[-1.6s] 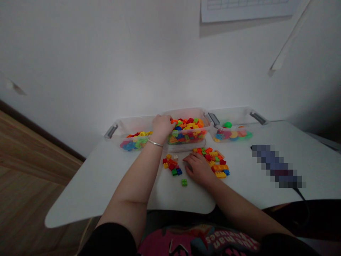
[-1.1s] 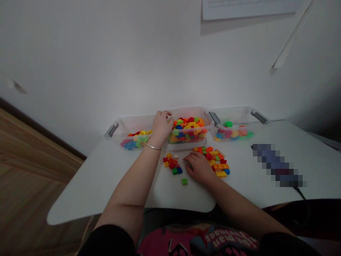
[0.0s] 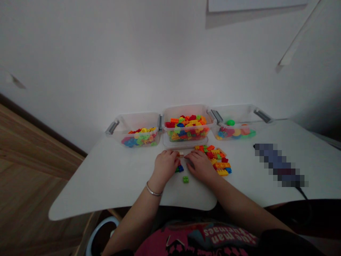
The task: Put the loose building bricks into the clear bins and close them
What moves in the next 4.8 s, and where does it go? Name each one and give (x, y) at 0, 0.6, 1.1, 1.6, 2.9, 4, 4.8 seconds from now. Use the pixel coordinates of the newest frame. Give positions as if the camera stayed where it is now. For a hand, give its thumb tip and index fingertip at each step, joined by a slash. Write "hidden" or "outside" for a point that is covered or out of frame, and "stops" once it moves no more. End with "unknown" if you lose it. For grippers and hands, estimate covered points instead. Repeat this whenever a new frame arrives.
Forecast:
white brick: (181, 154) hidden hidden hidden hidden hidden (171, 122)
left hand: (177, 159)/(178, 155) (181, 156)/(180, 156) (181, 157)/(181, 155) (178, 131)/(179, 125) (182, 125)/(186, 120) (185, 161)/(184, 160) (167, 123)/(169, 121)

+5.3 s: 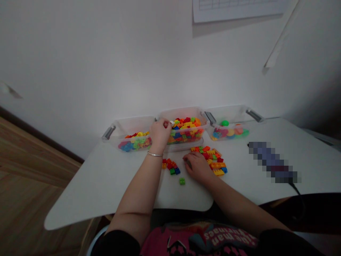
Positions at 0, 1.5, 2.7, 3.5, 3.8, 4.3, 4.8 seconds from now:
light green brick: hidden (193, 162) (199, 129) (196, 126) hidden hidden hidden
left hand: (169, 123)/(169, 124) (178, 159)/(180, 159) stops
right hand: (186, 163)/(183, 160) (195, 164)/(190, 154) (200, 132)/(198, 126) (198, 125)/(197, 122) (196, 135)/(193, 132) (187, 163)/(183, 158) (185, 165)/(184, 163)

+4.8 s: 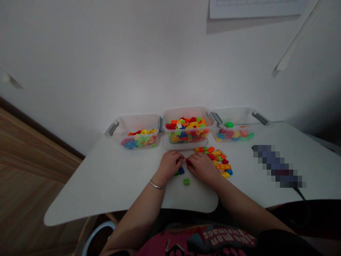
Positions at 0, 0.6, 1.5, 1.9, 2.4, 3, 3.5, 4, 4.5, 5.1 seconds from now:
red brick: (189, 162) (210, 125) (207, 127) (207, 127) (207, 127) (207, 127) hidden hidden hidden hidden
long yellow-orange brick: hidden hidden (223, 157) (223, 157) (223, 156) (225, 154) (224, 137) (206, 111) (203, 120) hidden
left hand: (181, 159)/(184, 160) (180, 159)/(183, 160) (181, 160)/(184, 160) (181, 159)/(184, 160) (181, 160)/(184, 160) (181, 159)/(184, 160) (181, 159)/(184, 159) (180, 159)/(183, 159) (180, 159)/(183, 159) (176, 154)/(179, 154)
right hand: (189, 165)/(188, 163) (208, 126)/(209, 119) (213, 128)/(215, 117) (217, 154)/(216, 147) (225, 153)/(223, 152) (224, 155)/(223, 154) (226, 142)/(227, 140) (207, 115)/(208, 115) (205, 121)/(205, 121) (182, 182)/(180, 175)

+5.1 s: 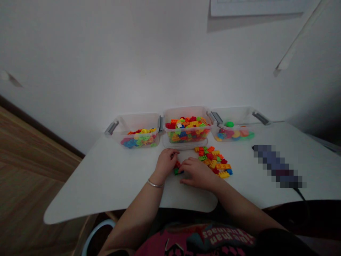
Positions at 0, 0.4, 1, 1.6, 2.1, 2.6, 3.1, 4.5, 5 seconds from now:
light green square brick: (189, 176) (190, 173) (191, 168) (200, 143) (202, 112) (199, 123) hidden hidden hidden
dark blue square brick: (182, 171) (185, 167) (189, 161) stops
orange brick: hidden hidden (182, 159) (182, 159) (182, 159) (182, 159) (182, 159) (190, 144) (190, 111)
right hand: (181, 182)/(180, 174) (187, 176)/(184, 170) (191, 171)/(189, 166) (201, 146)/(200, 141) (201, 114)/(202, 112) (197, 122)/(197, 120) (188, 150)/(185, 146) (191, 147)/(190, 142) (188, 113)/(189, 111)

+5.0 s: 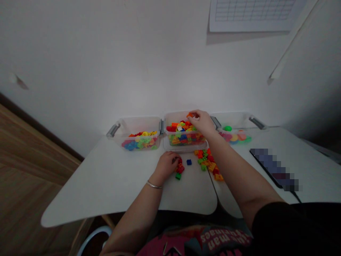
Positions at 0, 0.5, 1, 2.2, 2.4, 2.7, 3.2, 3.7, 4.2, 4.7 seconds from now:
orange brick: (191, 114) (188, 121) hidden hidden hidden hidden hidden hidden hidden hidden
red square brick: (180, 161) (180, 161) (180, 161) (184, 160) (184, 161) (188, 149) (193, 116) (189, 123) (188, 124) hidden
right hand: (189, 117)/(189, 114) (187, 121)/(187, 118) (188, 149)/(185, 148) (186, 163)/(182, 159) (185, 163)/(182, 161) (190, 152)/(186, 147) (193, 119)/(193, 114) (189, 126)/(188, 122) (187, 138)/(184, 136) (187, 174)/(177, 168)

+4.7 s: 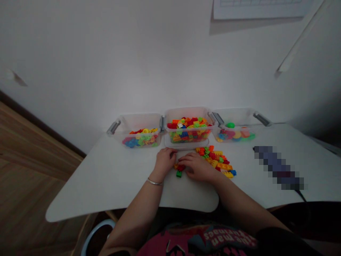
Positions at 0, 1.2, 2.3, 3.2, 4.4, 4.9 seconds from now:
dark blue square brick: (191, 159) (191, 159) (191, 159) (193, 160) (198, 110) (195, 116)
orange square brick: (182, 166) (209, 117) hidden hidden hidden hidden
right hand: (188, 171)/(177, 166) (208, 121)/(210, 115) (199, 123)/(200, 118) (194, 163)/(192, 159) (197, 112)/(199, 110) (200, 113)/(199, 112)

